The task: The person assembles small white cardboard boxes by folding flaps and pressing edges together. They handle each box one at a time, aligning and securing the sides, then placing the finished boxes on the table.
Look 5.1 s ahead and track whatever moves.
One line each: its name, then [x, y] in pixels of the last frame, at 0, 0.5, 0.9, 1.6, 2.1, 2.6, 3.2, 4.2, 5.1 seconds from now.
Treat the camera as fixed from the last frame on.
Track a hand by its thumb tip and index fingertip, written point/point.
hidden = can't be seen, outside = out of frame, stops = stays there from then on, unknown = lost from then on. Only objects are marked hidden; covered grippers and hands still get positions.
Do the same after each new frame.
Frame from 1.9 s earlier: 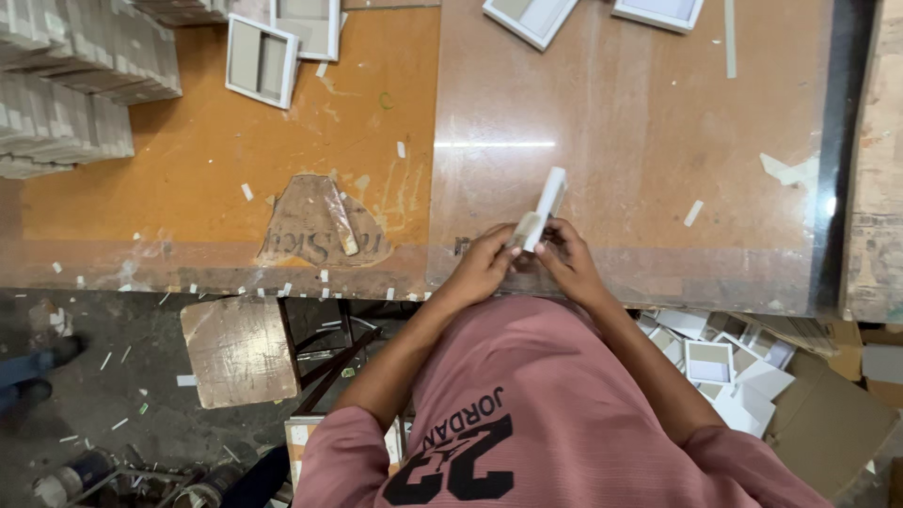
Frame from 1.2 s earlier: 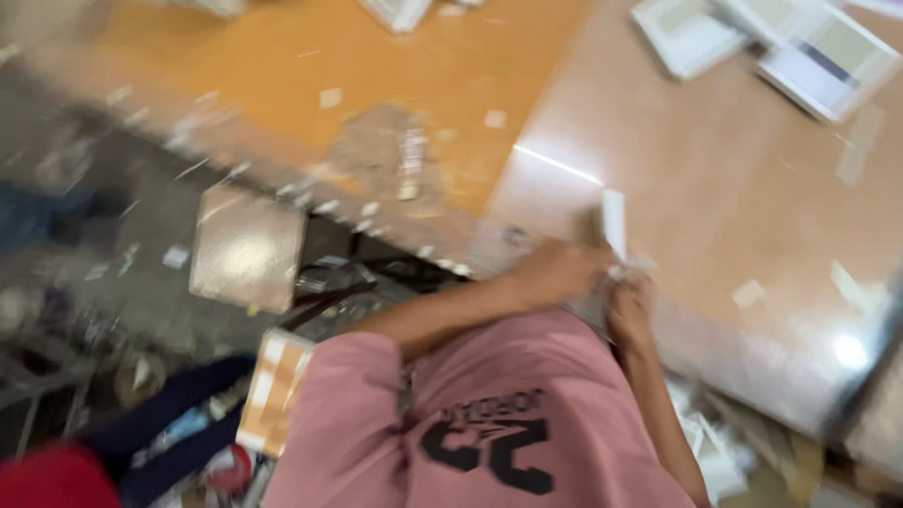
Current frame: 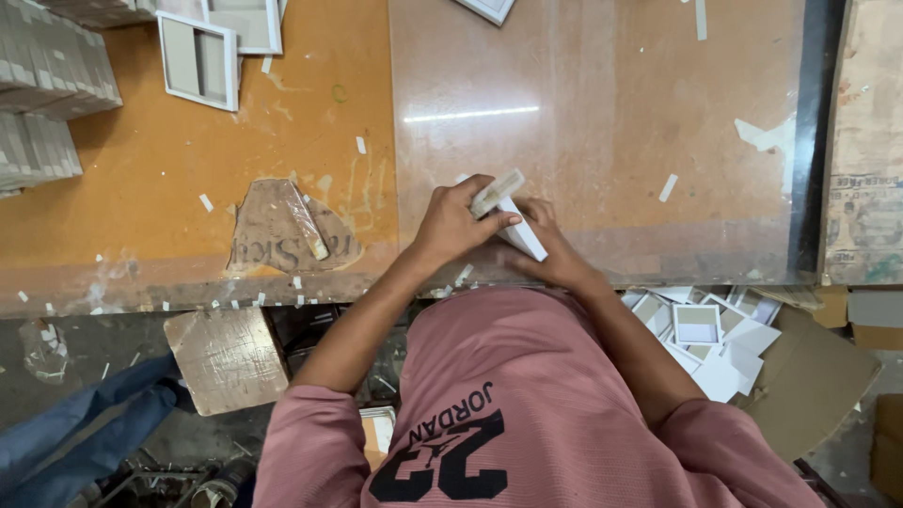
small white cardboard box: [511, 223] [513, 210] [499, 177] [524, 202] [520, 187] [525, 186] [519, 179] [541, 192] [513, 192]
flat creasing stick: [494, 195] [470, 167] [517, 217] [420, 141] [497, 243] [515, 159] [511, 221] [502, 166] [523, 158]
left hand: [514, 223]/[501, 183] [485, 180]/[470, 148] [525, 221]/[512, 197] [416, 160]/[425, 148] [485, 245]/[492, 238] [526, 165]/[518, 155] [499, 231]/[508, 220] [486, 191]/[491, 178] [527, 180]/[528, 171]
right hand: [511, 260]/[510, 209] [517, 234]/[513, 212] [524, 264]/[526, 195] [524, 248]/[508, 202] [512, 241]/[533, 187] [520, 227]/[566, 167] [533, 232]/[533, 182] [578, 174]/[573, 168] [543, 232]/[551, 199]

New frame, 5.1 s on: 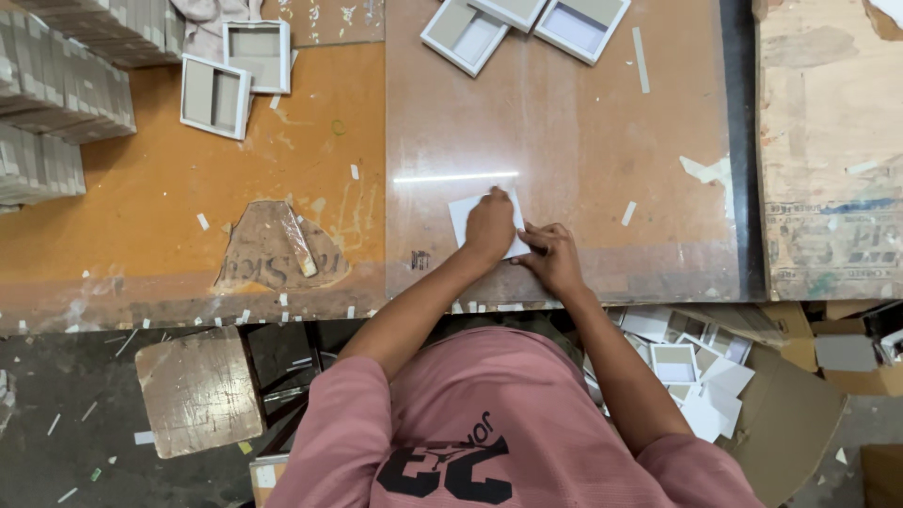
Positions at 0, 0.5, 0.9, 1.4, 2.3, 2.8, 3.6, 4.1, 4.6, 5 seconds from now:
small white cardboard box: [488, 224] [490, 227] [491, 232] [484, 267] [544, 237] hidden hidden hidden hidden hidden
flat creasing stick: [497, 195] [473, 210] [454, 222] [503, 282] [502, 305] [423, 214] [443, 159] [431, 160] [479, 241] [494, 239]
small white cardboard box: [508, 10] [508, 10] [508, 10] [508, 10] [508, 10] [508, 10] [476, 176] [478, 224] [461, 218] [459, 213]
left hand: [501, 214]/[502, 206] [468, 268]/[479, 255] [459, 232]/[460, 244] [495, 287]/[505, 279] [497, 312]/[502, 304] [423, 235]/[417, 214] [430, 182]/[436, 151] [439, 174]/[441, 147] [485, 244]/[487, 210] [494, 243]/[494, 224]
right hand: [517, 261]/[523, 230] [521, 266]/[517, 225] [498, 278]/[516, 231] [530, 226]/[522, 223] [504, 229]/[525, 190] [576, 197]/[608, 159] [485, 212]/[480, 169] [479, 251]/[475, 218] [476, 271]/[469, 233] [475, 248]/[473, 227]

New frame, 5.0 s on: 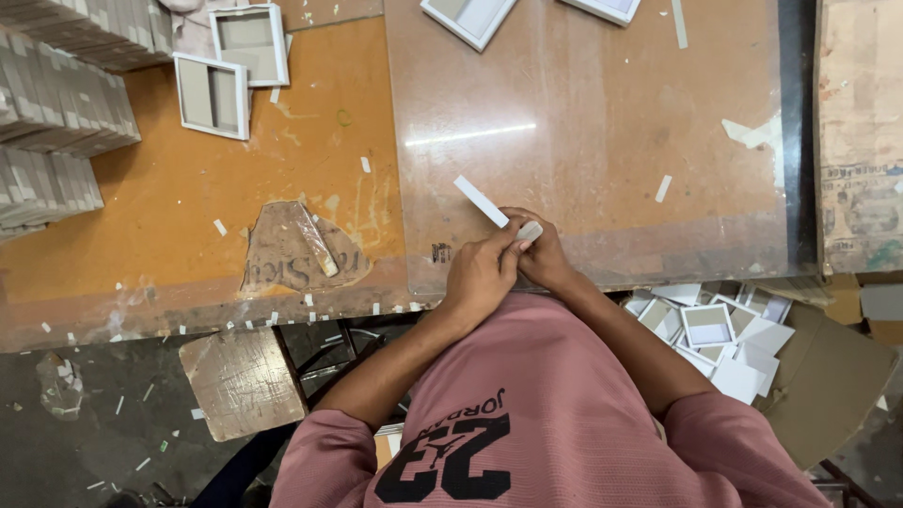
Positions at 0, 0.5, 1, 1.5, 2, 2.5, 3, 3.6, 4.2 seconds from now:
flat creasing stick: [523, 236] [442, 160] [518, 226] [450, 167] [527, 255] [409, 149] [494, 154] [512, 218] [548, 200]
small white cardboard box: [483, 203] [494, 214] [496, 210] [500, 217] [493, 216] [512, 220] [519, 203] [515, 193] [515, 204]
left hand: [524, 241]/[522, 218] [454, 174]/[442, 160] [511, 242]/[512, 208] [459, 192]/[454, 162] [529, 259]/[519, 221] [430, 161]/[423, 156] [513, 165]/[522, 152] [508, 238]/[512, 214] [536, 202]/[541, 193]
right hand: [504, 239]/[500, 217] [511, 239]/[505, 235] [516, 261]/[505, 222] [516, 244]/[509, 238] [523, 267]/[523, 205] [509, 240]/[517, 206] [512, 252]/[549, 175] [518, 247]/[560, 177] [526, 253]/[570, 177]

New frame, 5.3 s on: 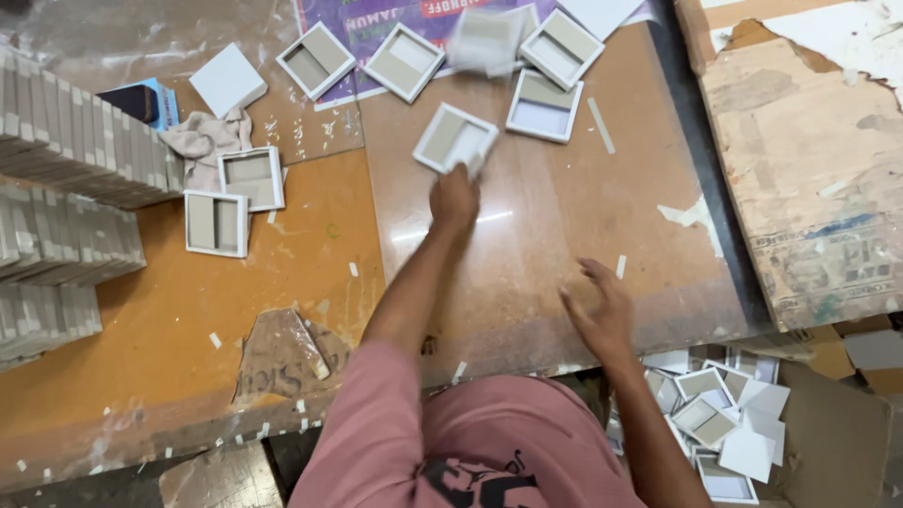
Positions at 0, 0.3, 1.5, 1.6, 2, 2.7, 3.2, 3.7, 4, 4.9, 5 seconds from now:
flat creasing stick: [468, 297] [456, 303] [435, 263] [450, 284] [493, 306] [451, 287] [426, 292] [509, 320] [506, 304] [453, 289] [486, 309]
small white cardboard box: [456, 141] [482, 263] [468, 317] [474, 326] [464, 295] [460, 288] [488, 301] [474, 276] [482, 292] [480, 270] [478, 270]
left hand: [474, 187]/[467, 183] [442, 293]/[461, 272] [433, 272]/[441, 251] [446, 288]/[451, 268] [485, 321]/[485, 294] [468, 292]/[456, 282] [461, 266]/[460, 257] [517, 316]/[517, 296] [495, 295]/[493, 290] [473, 293]/[482, 273] [472, 314]/[483, 297]
right hand: [572, 290]/[591, 259] [491, 310]/[480, 279] [478, 332]/[471, 314] [479, 343]/[473, 317] [482, 317]/[479, 300] [479, 337]/[478, 291] [493, 319]/[486, 304] [497, 328]/[499, 303] [489, 321]/[489, 299] [496, 318]/[514, 252] [495, 318]/[513, 246]

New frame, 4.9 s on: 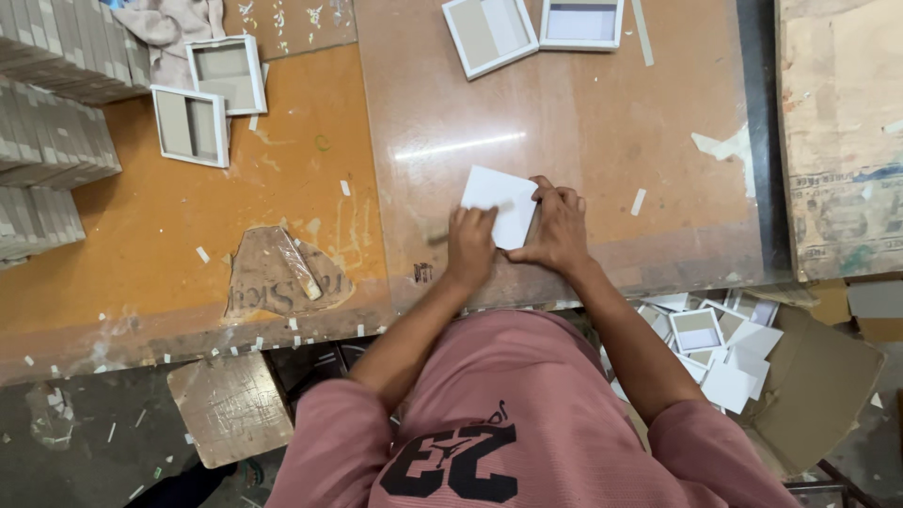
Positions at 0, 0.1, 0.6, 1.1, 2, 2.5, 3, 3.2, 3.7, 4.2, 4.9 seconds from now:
flat creasing stick: [466, 223] [500, 247] [482, 222] [419, 259] [439, 246] [454, 179] [503, 270] [452, 207] [496, 273] [451, 228] [477, 245]
small white cardboard box: [498, 206] [495, 206] [494, 209] [682, 311] hidden hidden hidden hidden hidden hidden hidden
small white cardboard box: [581, 17] [581, 17] [581, 17] [581, 17] [544, 167] [492, 236] [469, 244] [478, 248] [474, 276] [476, 286] [458, 266]
left hand: [487, 229]/[498, 208] [484, 251]/[498, 234] [516, 238]/[528, 225] [436, 262]/[443, 250] [440, 259]/[438, 235] [456, 199]/[461, 171] [495, 272]/[502, 252] [451, 216]/[458, 198] [491, 277]/[495, 261] [465, 234]/[466, 221] [469, 247]/[468, 237]
right hand: [509, 257]/[536, 186] [508, 258]/[536, 180] [513, 258]/[536, 178] [663, 351]/[728, 290] [536, 200]/[534, 186] [511, 264]/[500, 246] [488, 279]/[479, 253] [498, 264]/[484, 232] [480, 304]/[476, 238] [496, 286]/[471, 237] [498, 261]/[482, 254]

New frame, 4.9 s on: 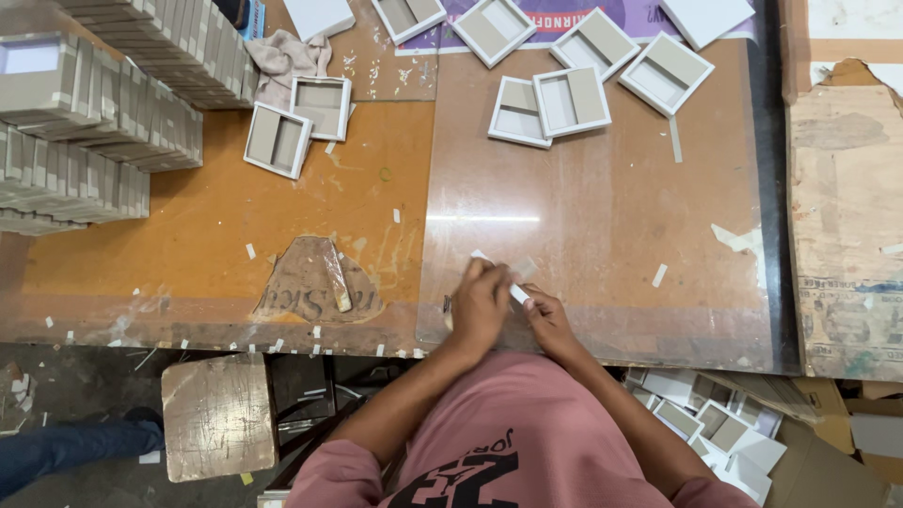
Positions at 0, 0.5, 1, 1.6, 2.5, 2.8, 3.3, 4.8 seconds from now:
flat creasing stick: [514, 274] [495, 235] [487, 259] [514, 223] [488, 290] [443, 271] [447, 273] [524, 279]
small white cardboard box: [502, 279] [517, 271] [525, 266] [535, 264] [554, 260] [710, 374] hidden hidden
small white cardboard box: [521, 111] [521, 111] [521, 111] [521, 111] [521, 111] [521, 111] [521, 111] [520, 275]
left hand: [507, 274]/[506, 266] [485, 240]/[492, 229] [500, 268]/[513, 258] [506, 243]/[508, 227] [486, 294]/[497, 290] [456, 284]/[467, 272] [459, 282]/[465, 267] [524, 280]/[529, 268]
right hand: [525, 298]/[511, 291] [534, 286]/[576, 244] [515, 311]/[560, 248] [522, 311]/[566, 247] [557, 313]/[587, 261] [687, 404]/[752, 362] [507, 160]/[525, 112] [521, 303]/[519, 287]

